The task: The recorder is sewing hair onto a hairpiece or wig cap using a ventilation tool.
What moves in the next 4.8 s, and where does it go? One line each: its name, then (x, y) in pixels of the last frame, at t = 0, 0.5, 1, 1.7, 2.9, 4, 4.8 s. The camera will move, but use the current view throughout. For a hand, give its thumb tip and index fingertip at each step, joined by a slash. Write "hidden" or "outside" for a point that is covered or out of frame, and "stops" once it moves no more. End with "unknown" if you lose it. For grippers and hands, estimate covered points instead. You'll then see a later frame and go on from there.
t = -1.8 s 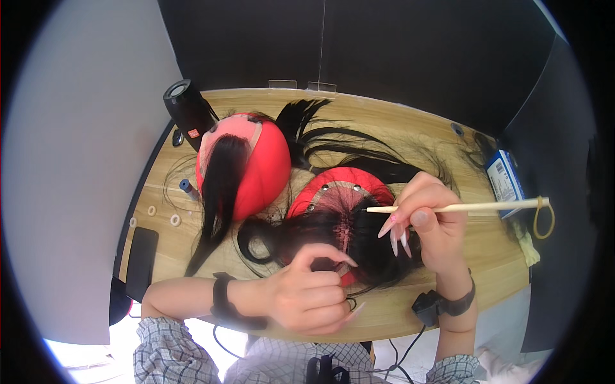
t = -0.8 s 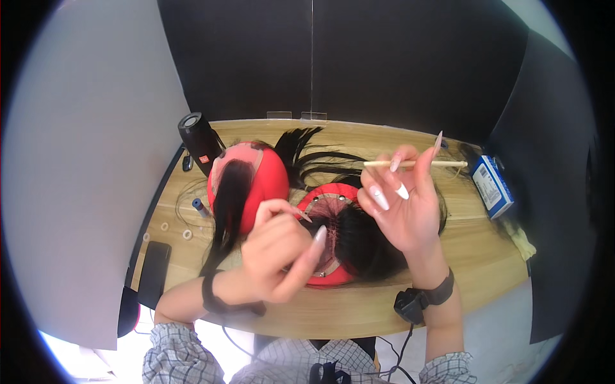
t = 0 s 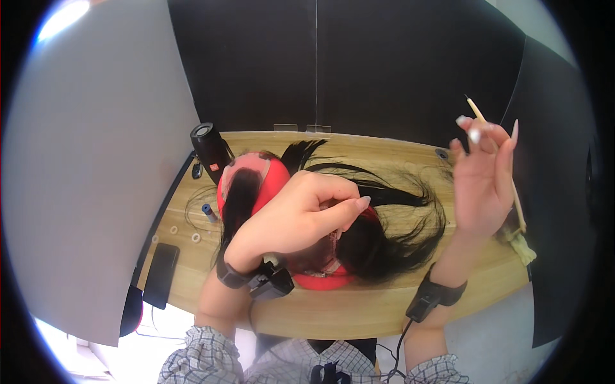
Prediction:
wooden ventilation needle with rubber band: (498, 158) (366, 251) (409, 207) (448, 188) (464, 182) (385, 258) (409, 235)
thin lock of black hair: hidden hidden hidden hidden (138, 208) (147, 206) (157, 207)
left hand: (361, 206)/(348, 226) (337, 212)/(326, 221) (301, 214)/(295, 230) (339, 213)/(318, 229) (114, 151)/(130, 176) (116, 131)/(128, 151) (134, 120)/(150, 147)
right hand: (503, 135)/(481, 126) (324, 231)/(319, 219) (355, 192)/(349, 204) (399, 156)/(389, 153) (440, 167)/(445, 177) (364, 263)/(355, 234) (395, 239)/(395, 222)

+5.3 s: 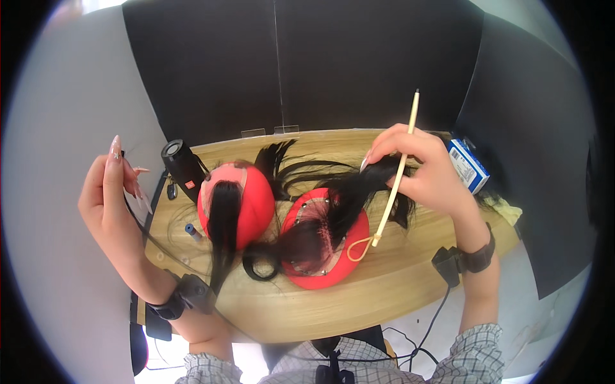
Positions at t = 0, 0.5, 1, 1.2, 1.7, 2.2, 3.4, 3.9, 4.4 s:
wooden ventilation needle with rubber band: (401, 169) (455, 154) (503, 141) (485, 152) (359, 202) (309, 237) (334, 224) (375, 189) (392, 206)
thin lock of black hair: (133, 213) (151, 219) (202, 199) (225, 190) (288, 167) (262, 201) (295, 182) (230, 179) (311, 188)
left hand: (111, 154)/(131, 153) (128, 150)/(145, 162) (241, 159)/(244, 178) (246, 172)/(250, 190) (295, 185)/(292, 199) (251, 186)/(255, 214) (289, 173)/(289, 198) (169, 142)/(181, 185) (294, 174)/(297, 199)
right hand: (386, 176)/(378, 161) (451, 153)/(450, 148) (495, 109)/(468, 104) (492, 130)/(467, 138) (325, 212)/(311, 171) (276, 219)/(266, 215) (304, 199)/(296, 179) (348, 158)/(334, 159) (359, 204)/(358, 153)

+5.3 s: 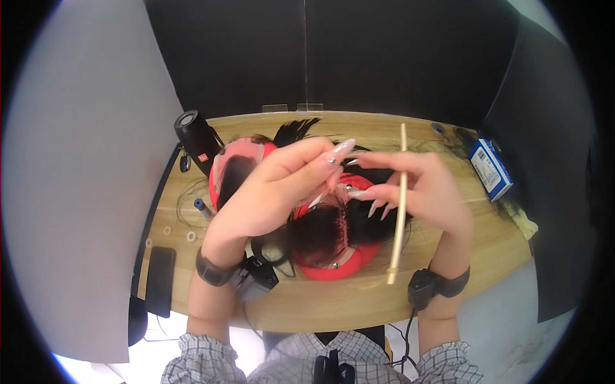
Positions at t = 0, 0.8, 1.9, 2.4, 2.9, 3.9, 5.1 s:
wooden ventilation needle with rubber band: (402, 204) (415, 213) (278, 194) (269, 213) (278, 225) (386, 244) (422, 197)
thin lock of black hair: (348, 161) (372, 175) (108, 220) (97, 245) (114, 253) hidden hidden
left hand: (334, 154)/(342, 183) (364, 163)/(370, 174) (50, 175)/(58, 209) (38, 210)/(59, 252) (58, 198)/(78, 247) (332, 196)/(335, 202) (359, 275)/(356, 270)
right hand: (367, 191)/(362, 165) (375, 189)/(361, 169) (266, 200)/(243, 161) (263, 219)/(231, 197) (270, 228)/(240, 208) (361, 248)/(347, 215) (394, 183)/(367, 188)

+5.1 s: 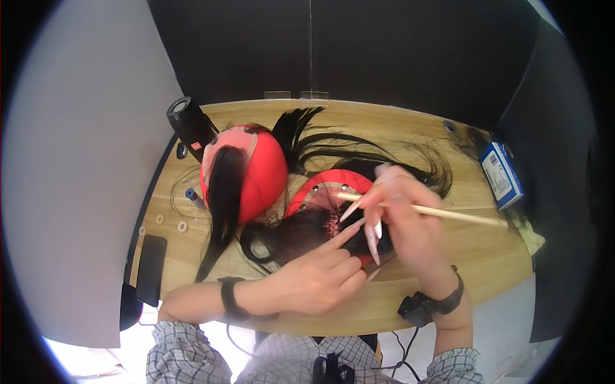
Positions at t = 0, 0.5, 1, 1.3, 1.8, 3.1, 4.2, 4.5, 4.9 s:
wooden ventilation needle with rubber band: (425, 210) (410, 203) (428, 198) (431, 208) (417, 223) (419, 207) (419, 201) stops
left hand: (349, 284)/(346, 278) (350, 280)/(338, 279) (344, 271)/(332, 275) (344, 278)/(329, 278) (337, 272)/(326, 281) (337, 269)/(322, 276) (337, 271)/(322, 276) (336, 269)/(319, 284) (337, 269)/(318, 284)
right hand: (393, 191)/(362, 193) (358, 209)/(351, 216) (397, 189)/(388, 202) (392, 201)/(378, 205) (365, 217)/(362, 222) (356, 220)/(357, 226) stops

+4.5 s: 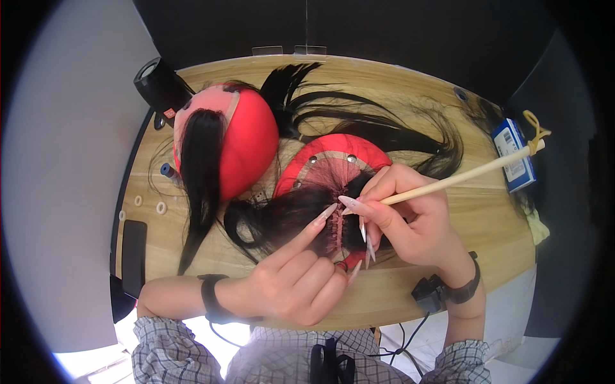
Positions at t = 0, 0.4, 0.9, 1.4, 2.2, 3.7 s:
wooden ventilation needle with rubber band: (447, 182) (447, 184) (448, 185) (446, 185) (443, 179) (453, 229)
left hand: (337, 261)/(316, 279) (338, 261)/(315, 278) (335, 263)/(320, 268) stops
right hand: (361, 206)/(367, 212) (359, 206)/(365, 214) (358, 208)/(363, 212) (359, 206)/(363, 214) (359, 205)/(362, 213) (358, 222)/(358, 218)

